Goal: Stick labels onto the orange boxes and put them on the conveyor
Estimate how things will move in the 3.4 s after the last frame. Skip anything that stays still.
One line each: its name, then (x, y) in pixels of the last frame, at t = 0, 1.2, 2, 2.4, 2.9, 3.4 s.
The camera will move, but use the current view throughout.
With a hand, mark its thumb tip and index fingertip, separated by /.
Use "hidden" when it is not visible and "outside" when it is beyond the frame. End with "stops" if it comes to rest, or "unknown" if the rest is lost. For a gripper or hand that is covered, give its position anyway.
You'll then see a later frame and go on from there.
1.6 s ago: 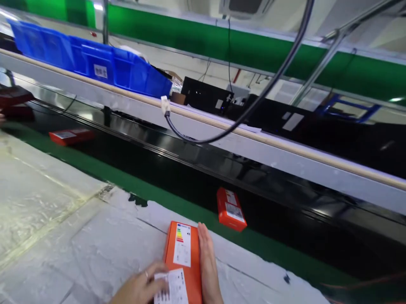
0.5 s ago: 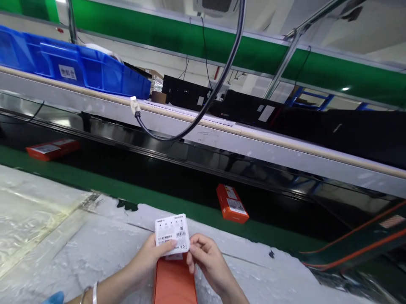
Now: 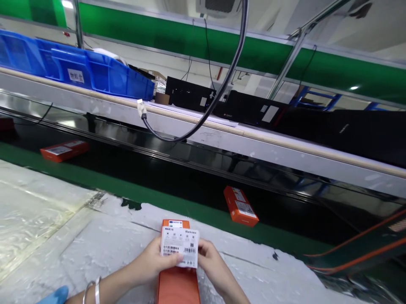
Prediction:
white barcode label: (180, 247) (174, 263) (180, 277) (179, 279) stops
left hand: (184, 252)/(187, 243) (152, 273)/(154, 271) outside outside outside outside/(163, 292)
right hand: (185, 244)/(182, 248) (189, 258)/(195, 264) (186, 267)/(196, 273) stops

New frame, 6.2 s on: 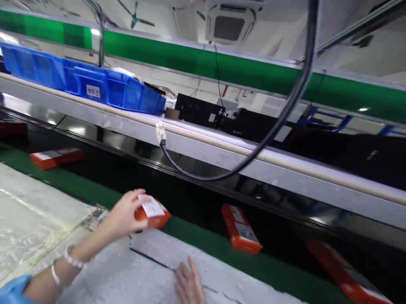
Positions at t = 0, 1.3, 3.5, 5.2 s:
orange box: (152, 212) (160, 278) stops
white barcode label: (152, 208) outside (163, 294) (209, 215)
left hand: (143, 218)/(148, 202) outside/(184, 297) outside unknown

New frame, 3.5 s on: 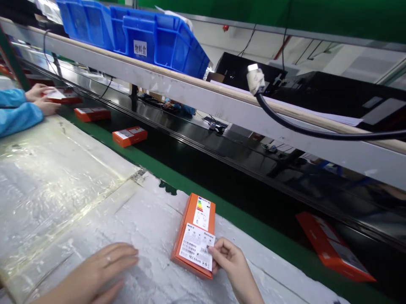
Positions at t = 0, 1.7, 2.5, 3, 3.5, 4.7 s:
orange box: (130, 136) (130, 136) (151, 140) (175, 150) (222, 274) (205, 270)
white barcode label: (197, 247) (297, 225) stops
white barcode label: hidden hidden (147, 143) (165, 188) (201, 276) (220, 236)
right hand: (209, 242)/(215, 253) (214, 254)/(215, 236) unknown

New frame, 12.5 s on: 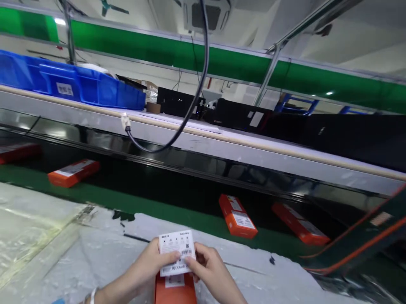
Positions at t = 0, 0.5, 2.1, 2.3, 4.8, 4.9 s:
orange box: (74, 172) (74, 172) (74, 172) (74, 172) hidden (177, 267)
white barcode label: (177, 253) (172, 249) outside outside (233, 224) (233, 224)
left hand: (182, 251)/(183, 245) (179, 252)/(181, 248) outside outside unknown
right hand: (186, 254)/(187, 262) (179, 261)/(179, 270) (183, 298)/outside (184, 300)/outside unknown

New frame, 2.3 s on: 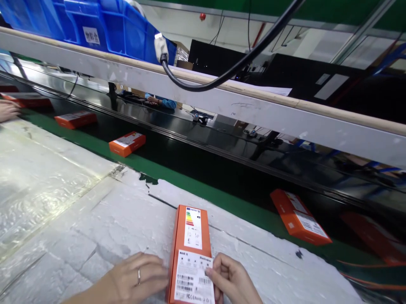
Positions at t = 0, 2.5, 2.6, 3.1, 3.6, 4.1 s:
orange box: (128, 144) hidden (197, 235) (194, 243) (190, 254) (190, 254)
white barcode label: (195, 278) (273, 215) stops

